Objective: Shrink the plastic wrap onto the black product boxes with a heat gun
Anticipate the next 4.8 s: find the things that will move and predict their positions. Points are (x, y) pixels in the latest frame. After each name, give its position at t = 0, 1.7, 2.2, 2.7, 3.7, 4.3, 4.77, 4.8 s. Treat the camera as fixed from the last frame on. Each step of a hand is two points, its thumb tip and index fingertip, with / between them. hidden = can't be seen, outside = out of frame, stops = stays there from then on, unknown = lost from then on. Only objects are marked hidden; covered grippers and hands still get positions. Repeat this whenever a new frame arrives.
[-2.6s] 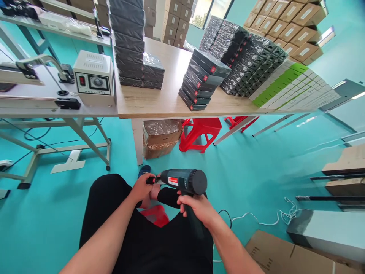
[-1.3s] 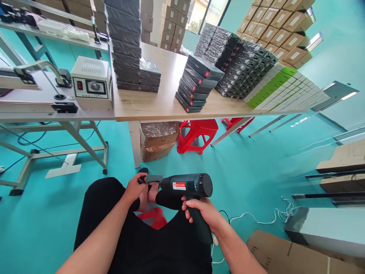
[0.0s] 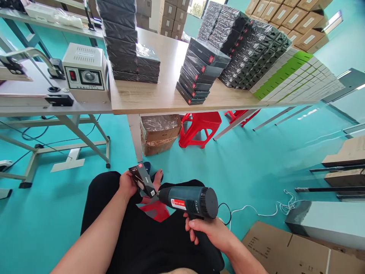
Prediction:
dark teal heat gun: (190, 202) (183, 188) (178, 176) (170, 179) (193, 179) (188, 189) (190, 174) (188, 171)
black product box in plastic wrap: (143, 181) (142, 176) (138, 174) (133, 172) (139, 175) (138, 176) (140, 186) (140, 185)
left hand: (135, 173)/(138, 171) (135, 165)/(144, 166) (126, 169)/(134, 170) (126, 169)/(133, 170) (130, 172)/(134, 166) (130, 172)/(134, 167) (138, 167)/(147, 168) (138, 167)/(147, 168)
right hand: (192, 223)/(186, 221) (191, 204)/(183, 202) (175, 193)/(170, 190) (169, 195)/(165, 191) (191, 193)/(185, 190) (189, 208)/(182, 203) (189, 189)/(184, 188) (187, 185)/(182, 184)

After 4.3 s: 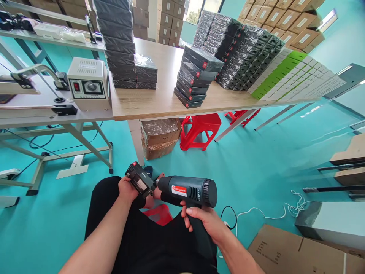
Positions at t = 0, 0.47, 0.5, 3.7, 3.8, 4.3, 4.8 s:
dark teal heat gun: (188, 191) (190, 176) (189, 173) hidden hidden (212, 190) (220, 191)
black product box in plastic wrap: (140, 180) (142, 190) (142, 189) (206, 50) stops
black product box in plastic wrap: (145, 63) (145, 63) (145, 63) hidden (152, 181) (168, 184) (170, 183)
left hand: (132, 176)/(136, 171) (140, 171)/(149, 172) (140, 171)/(149, 172) unknown
right hand: (190, 210)/(183, 205) (190, 191)/(185, 190) (188, 187)/(183, 186) unknown

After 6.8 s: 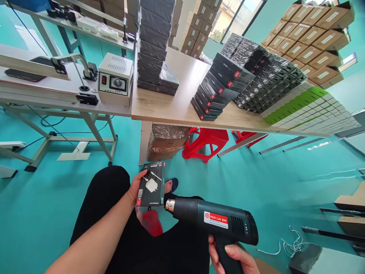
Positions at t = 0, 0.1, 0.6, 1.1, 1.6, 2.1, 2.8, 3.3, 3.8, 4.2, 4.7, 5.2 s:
dark teal heat gun: (217, 221) (212, 221) (204, 221) (193, 222) (191, 197) (188, 193) (196, 215) (210, 197) (191, 194) (192, 194) (201, 200) (197, 183)
black product box in plastic wrap: (152, 185) (151, 186) (155, 197) (156, 198) (151, 192) (155, 188) (155, 182) (159, 191) (158, 191) (157, 190) (158, 186) (157, 189)
left hand: (148, 172)/(154, 172) (147, 172)/(154, 171) (162, 185)/(161, 182) (163, 185)/(155, 180) (153, 173)/(159, 183) (153, 173)/(160, 181) (149, 170)/(158, 173) (157, 177)/(165, 185) unknown
right hand: (223, 245)/(209, 240) (221, 244)/(207, 239) (209, 246)/(199, 240) (196, 246)/(187, 241) (194, 215)/(187, 211) (189, 207)/(183, 203) (199, 231)/(191, 223) (209, 209)/(201, 205) (191, 217)/(185, 211) (191, 218)/(185, 213) (197, 215)/(191, 211) (195, 200)/(189, 195)

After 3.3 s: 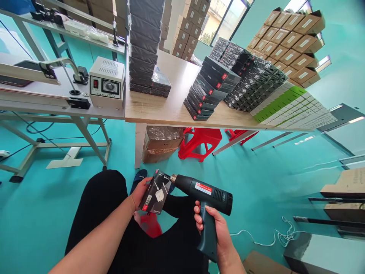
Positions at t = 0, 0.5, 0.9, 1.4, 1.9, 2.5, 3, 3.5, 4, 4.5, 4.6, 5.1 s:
dark teal heat gun: (205, 194) (187, 192) (188, 191) (197, 197) (192, 181) (200, 180) (197, 196) (188, 212) (188, 199) (189, 203) (180, 203) (191, 190)
black product box in plastic wrap: (156, 193) (155, 192) (154, 192) (155, 188) (154, 191) (156, 189) (156, 188) (150, 182) (144, 178) stops
right hand: (205, 206)/(197, 202) (188, 213)/(182, 208) (188, 214)/(183, 210) (194, 212)/(189, 208) (191, 197)/(186, 193) (199, 193)/(193, 191) (198, 218)/(191, 214) (192, 232)/(184, 227) (188, 220)/(181, 213) (185, 221)/(180, 216) (182, 222)/(175, 215) (184, 207)/(180, 203)

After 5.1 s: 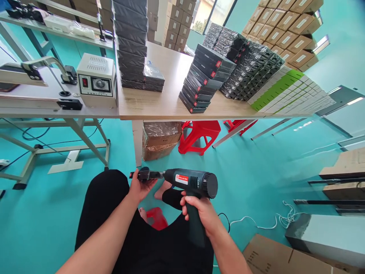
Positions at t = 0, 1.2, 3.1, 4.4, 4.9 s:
dark teal heat gun: (191, 183) (206, 195) (200, 182) (196, 211) (204, 200)
black product box in plastic wrap: (145, 175) (148, 174) hidden (150, 184) (149, 183)
left hand: (139, 169)/(146, 171) (143, 176)/(147, 168) unknown
right hand: (186, 199)/(182, 196) (210, 210)/(201, 205) (198, 196)/(191, 193) (198, 234)/(190, 228) (209, 215)/(200, 213)

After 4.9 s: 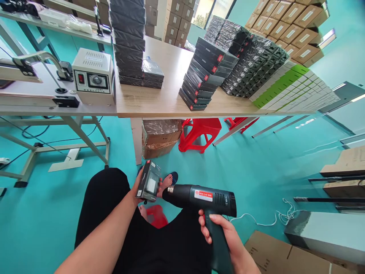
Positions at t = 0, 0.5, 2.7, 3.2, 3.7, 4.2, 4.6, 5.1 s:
dark teal heat gun: (204, 199) (200, 180) (196, 169) (193, 181) (183, 183) (192, 191) (186, 190) (189, 186)
black product box in plastic wrap: (149, 181) (151, 186) (154, 183) (155, 182) (153, 182) (152, 181) (145, 174) (144, 174)
right hand: (210, 214)/(201, 212) (203, 190)/(195, 188) (196, 186)/(192, 184) (197, 200)/(191, 197) (188, 205)/(184, 205) (199, 209)/(192, 205) (189, 207)/(182, 203) (185, 202)/(180, 198)

